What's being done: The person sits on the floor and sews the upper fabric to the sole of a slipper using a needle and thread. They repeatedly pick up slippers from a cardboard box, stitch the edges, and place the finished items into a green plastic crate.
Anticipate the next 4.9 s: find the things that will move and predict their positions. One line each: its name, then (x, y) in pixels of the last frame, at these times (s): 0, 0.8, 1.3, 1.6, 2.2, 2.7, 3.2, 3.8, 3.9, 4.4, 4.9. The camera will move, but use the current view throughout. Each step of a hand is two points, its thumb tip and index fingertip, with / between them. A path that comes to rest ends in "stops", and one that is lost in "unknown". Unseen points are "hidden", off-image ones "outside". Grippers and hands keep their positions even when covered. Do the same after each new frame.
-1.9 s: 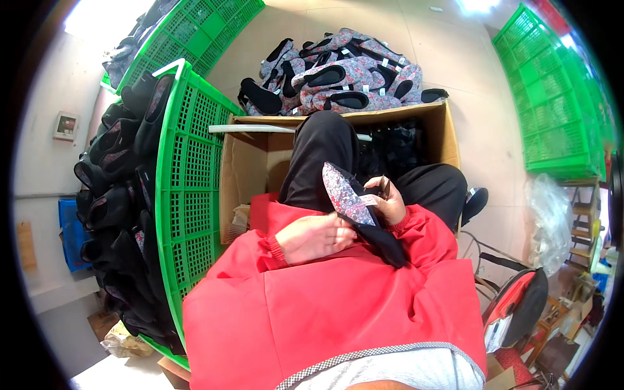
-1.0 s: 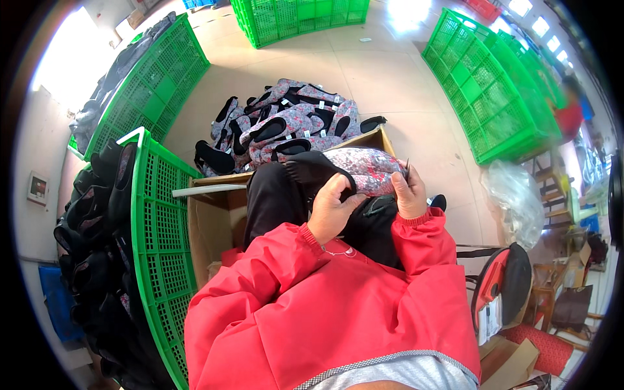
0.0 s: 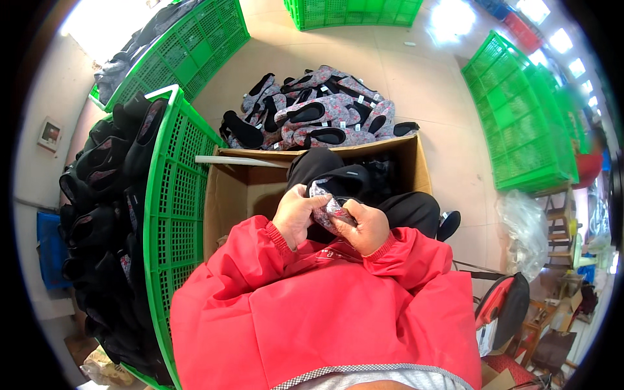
black slipper with floral lining: (336, 195) (326, 195) (327, 197) (322, 191) (320, 190) (323, 187) (316, 184) (310, 184) (309, 185) (308, 194) (298, 197)
small metal thread snips: hidden (347, 168) (349, 173) (346, 177) (340, 186) (343, 180) (340, 189) (327, 188) (326, 188) (326, 193) (336, 206)
left hand: (326, 192)/(320, 191) (317, 187)/(310, 188) (328, 214)/(315, 212) (316, 213)/(311, 211) (314, 203)/(313, 185) (314, 203)/(311, 188) (304, 180)/(300, 172) (287, 167)/(286, 168) (286, 168)/(285, 168) (288, 179)/(288, 177) (256, 165)/(257, 161)
right hand: (335, 219)/(346, 216) (328, 178)/(328, 172) (328, 179)/(336, 182) (321, 186)/(332, 190) (324, 192)/(324, 194) (342, 191)/(349, 172) (348, 199)/(336, 182) (334, 197)/(325, 181) (333, 197)/(324, 181) (337, 203)/(324, 188) (344, 219)/(328, 202)

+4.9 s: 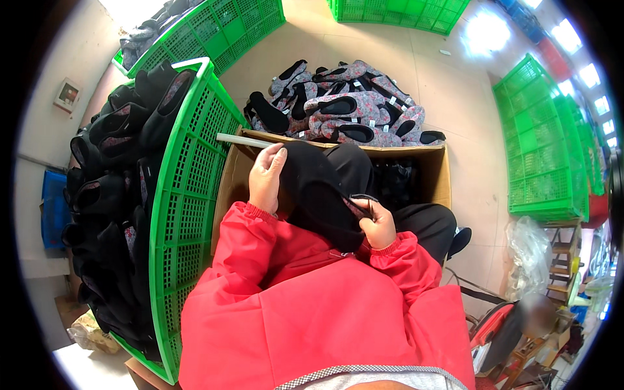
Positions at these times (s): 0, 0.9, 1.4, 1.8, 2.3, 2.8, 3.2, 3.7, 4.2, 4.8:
black slipper with floral lining: (323, 193) (338, 214) (333, 212) (345, 213) (365, 205) (295, 135) (73, 130) (97, 149) stops
small metal thread snips: (359, 208) (380, 224) (398, 217) (411, 212) (427, 205) (418, 212) (416, 209) (416, 211) (409, 213) (402, 211)
left hand: (283, 153)/(285, 149) (320, 183)/(325, 143) (318, 168)/(309, 148) (304, 158)/(305, 151) (323, 183)/(322, 170) (276, 177)/(258, 154) (88, 148)/(74, 145) (117, 168)/(114, 161) (231, 118)/(234, 97) (344, 125)/(341, 115)
right hand: (365, 222)/(352, 202) (370, 239)/(359, 223) (375, 240)/(366, 224) (392, 225)/(390, 218) (411, 202)/(408, 198) (409, 208)/(408, 200) (403, 209)/(402, 201) (401, 211)/(400, 203) (398, 213)/(396, 207) (392, 212)/(389, 207)

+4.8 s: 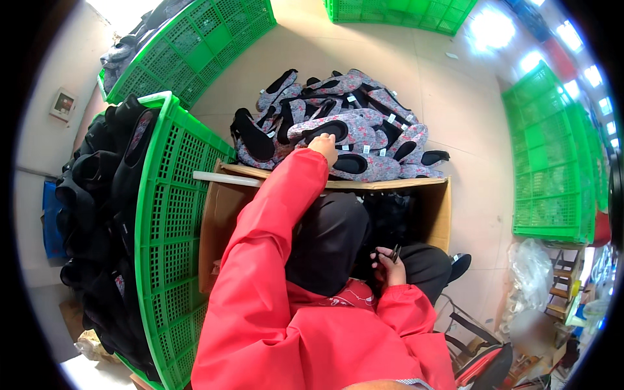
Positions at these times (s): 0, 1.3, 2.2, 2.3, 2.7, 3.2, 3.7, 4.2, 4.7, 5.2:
black slipper with floral lining: (336, 127) (297, 315) (299, 324) (299, 324) (302, 327) (303, 332) (303, 323) stops
small metal thread snips: (394, 254) (384, 271) (367, 280) (367, 280) (373, 281) (386, 274) (394, 266) (374, 281) (380, 273) (374, 276)
left hand: (335, 152)/(332, 140) (278, 288)/(280, 285) (333, 290)/(340, 276) (334, 293)/(342, 277) (337, 289)/(344, 277) (343, 289)/(346, 282) (348, 278)/(347, 277) (348, 270)/(349, 269) stops
right hand: (382, 255)/(380, 249) (371, 270)/(367, 255) (343, 288)/(352, 266) (344, 287)/(352, 265) (353, 281)/(358, 266) (370, 270)/(375, 264) (375, 262)/(378, 254) (356, 286)/(357, 277) (359, 276)/(360, 276) (358, 279)/(357, 278)

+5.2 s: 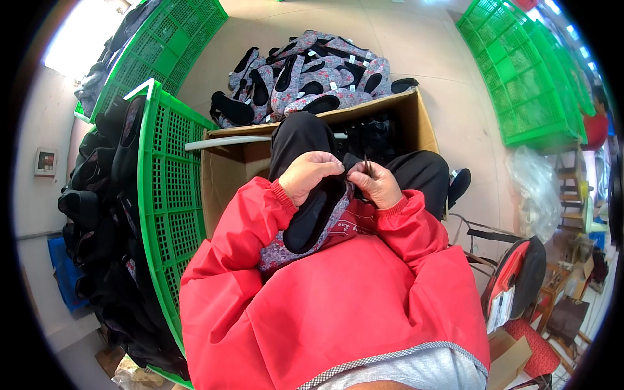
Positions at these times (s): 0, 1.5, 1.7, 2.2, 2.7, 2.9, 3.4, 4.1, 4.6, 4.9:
small metal thread snips: (368, 168) (373, 165) (381, 162) (375, 172) (359, 190) (354, 188) (348, 180) stops
right hand: (353, 174)/(352, 176) (356, 167)/(355, 169) (364, 161)/(362, 164) (380, 173)/(369, 178) (366, 189)/(359, 192) (360, 188)/(355, 192) (353, 181)/(354, 184) stops

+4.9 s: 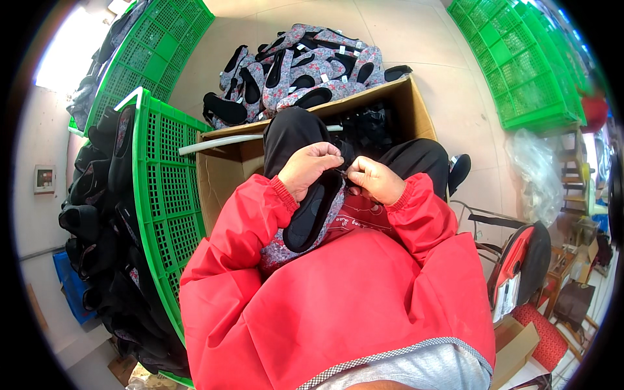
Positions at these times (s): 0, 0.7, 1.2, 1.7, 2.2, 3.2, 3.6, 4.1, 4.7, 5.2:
black slipper with floral lining: (308, 215) (308, 216) (308, 216) (308, 216) (308, 216) (318, 211) (317, 205) stops
small metal thread snips: (344, 174) (343, 174) (343, 174) (343, 173) (343, 173) (348, 185) (337, 187) (324, 180) (331, 189) (328, 188)
left hand: (340, 160)/(341, 157) (339, 158)/(340, 156) (339, 158)/(339, 156) (339, 159)/(340, 157) (339, 159)/(340, 156) (318, 179)/(319, 174) (311, 178)/(315, 174) (307, 176)/(307, 170) (305, 173)/(303, 168) (303, 175)/(300, 169)
right hand: (349, 174)/(349, 177) (350, 174)/(352, 181) (347, 177)/(350, 179) (348, 176)/(350, 179) (348, 177)/(351, 178) (357, 185)/(347, 180) (344, 197)/(339, 182) (330, 190)/(328, 177) (334, 193)/(331, 183) (328, 194)/(328, 183)

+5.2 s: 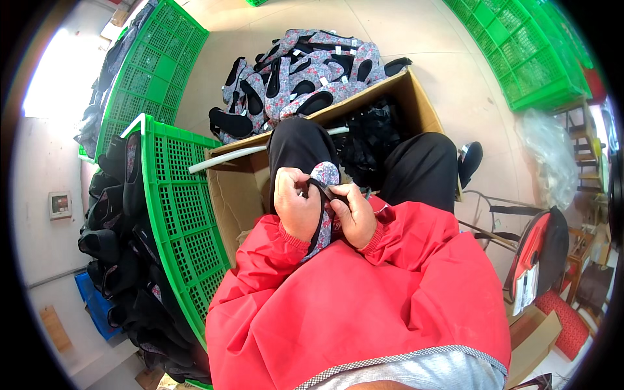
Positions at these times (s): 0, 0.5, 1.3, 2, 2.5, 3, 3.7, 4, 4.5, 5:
black slipper with floral lining: (321, 211) (315, 213) (331, 182) (328, 206) (331, 234) (339, 231) (262, 178) (283, 177) (314, 187) (319, 193)
small metal thread snips: (333, 195) (359, 170) (356, 148) (350, 164) (349, 183) (343, 178) (346, 177) (372, 163) (373, 176) (357, 182)
left hand: (308, 184)/(303, 179) (303, 189)/(299, 181) (314, 178)/(312, 177) (307, 185)/(319, 154) (329, 217)/(340, 215) (325, 214)/(357, 209) (214, 192)/(220, 160) (213, 180)/(221, 161) (326, 187)/(325, 168) (336, 169)/(332, 171)
right hand: (333, 201)/(333, 190) (351, 180)/(352, 169) (337, 160)/(347, 133) (353, 172)/(345, 161) (351, 209)/(339, 200) (342, 200)/(333, 191) (340, 182)/(327, 187) (348, 178)/(348, 166) (349, 194)/(350, 179) (350, 200)/(348, 185)

